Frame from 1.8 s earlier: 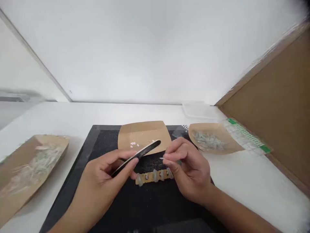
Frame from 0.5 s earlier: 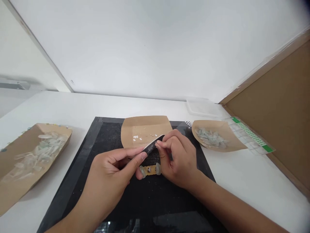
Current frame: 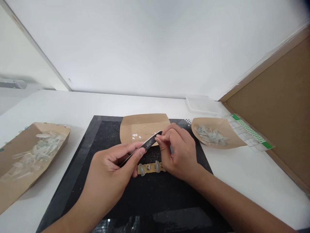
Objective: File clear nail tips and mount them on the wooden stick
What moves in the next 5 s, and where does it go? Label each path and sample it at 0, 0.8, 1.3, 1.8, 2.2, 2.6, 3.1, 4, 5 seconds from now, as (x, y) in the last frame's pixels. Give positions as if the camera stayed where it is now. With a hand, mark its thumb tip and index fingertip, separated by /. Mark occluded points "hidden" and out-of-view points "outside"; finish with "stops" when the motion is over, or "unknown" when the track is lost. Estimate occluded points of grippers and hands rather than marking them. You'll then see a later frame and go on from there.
black nail file: (140, 148) (139, 150) (143, 150) (105, 126) (101, 136) (100, 145) (100, 158) stops
clear nail tip: (156, 137) (150, 146) (150, 148) (154, 144) (152, 150) (149, 157) (149, 165) hidden (148, 167)
left hand: (144, 150)/(144, 145) (144, 152)/(147, 144) (143, 154)/(149, 147) (104, 129)/(106, 120) (105, 137)/(104, 136) (136, 153)/(138, 155) (148, 165)/(145, 160) (139, 160)/(137, 157) (140, 168)/(135, 161)
right hand: (159, 139)/(162, 149) (156, 142)/(160, 152) (156, 142)/(160, 153) (156, 144)/(162, 150) (156, 151)/(159, 158) (154, 158)/(159, 168) (152, 164)/(160, 176) (151, 170)/(154, 163) (144, 175)/(152, 164)

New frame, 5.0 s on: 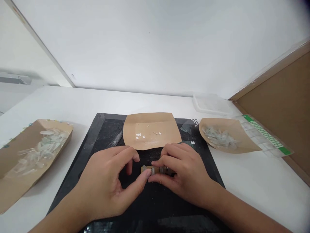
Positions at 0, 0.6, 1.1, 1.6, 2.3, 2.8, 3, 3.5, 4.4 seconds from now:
wooden stick with nail mounts: (159, 170) (160, 171) (163, 170) (164, 168) (165, 168) (165, 169) (166, 171) (164, 171) (163, 170)
left hand: (145, 172)/(139, 164) (150, 174)/(154, 177) (153, 183)/(160, 178) (157, 179)/(160, 172) (157, 174)/(159, 177) (156, 171)/(156, 178) (155, 173)/(158, 177) (155, 177)/(155, 167) (146, 176)/(150, 170)
right hand: (148, 179)/(157, 167) (151, 173)/(158, 168) (156, 186)/(157, 153) (177, 151)/(182, 132) (178, 146)/(184, 132) (178, 147)/(179, 134) (172, 162)/(171, 150) (169, 186)/(166, 163) (168, 178)/(166, 166)

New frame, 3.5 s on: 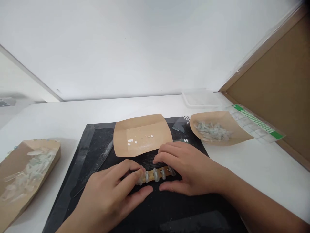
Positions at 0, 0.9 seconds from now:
left hand: (146, 184)/(145, 173) (137, 183)/(140, 176)
right hand: (161, 190)/(157, 166) (161, 181)/(158, 169)

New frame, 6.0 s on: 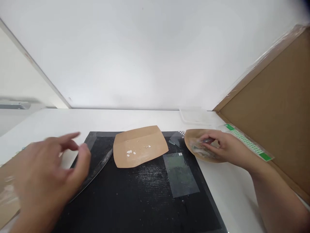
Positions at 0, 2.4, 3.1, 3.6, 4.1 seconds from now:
paper tray of nail tips with patterned rim: (10, 189) (75, 129) (164, 132) (167, 134) (168, 135)
right hand: (201, 143)/(200, 141) (183, 154)/(183, 156) (185, 145)/(181, 146) (190, 144)/(185, 145) (189, 145)/(181, 139)

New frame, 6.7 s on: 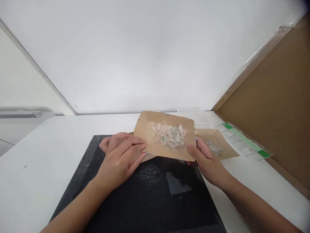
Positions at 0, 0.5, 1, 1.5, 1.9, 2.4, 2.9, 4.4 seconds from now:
left hand: (142, 152)/(147, 146) (140, 145)/(144, 144) (140, 147)/(141, 144) (132, 147)/(137, 143) (127, 141)/(129, 137) unknown

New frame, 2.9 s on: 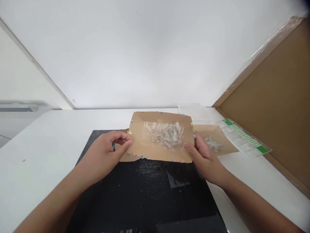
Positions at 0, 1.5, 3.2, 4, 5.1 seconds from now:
paper tray of nail tips with patterned rim: (161, 136) (162, 135) (220, 121) (213, 122) (220, 122)
left hand: (133, 140)/(131, 144) (133, 135)/(131, 131) (116, 127)/(113, 123) unknown

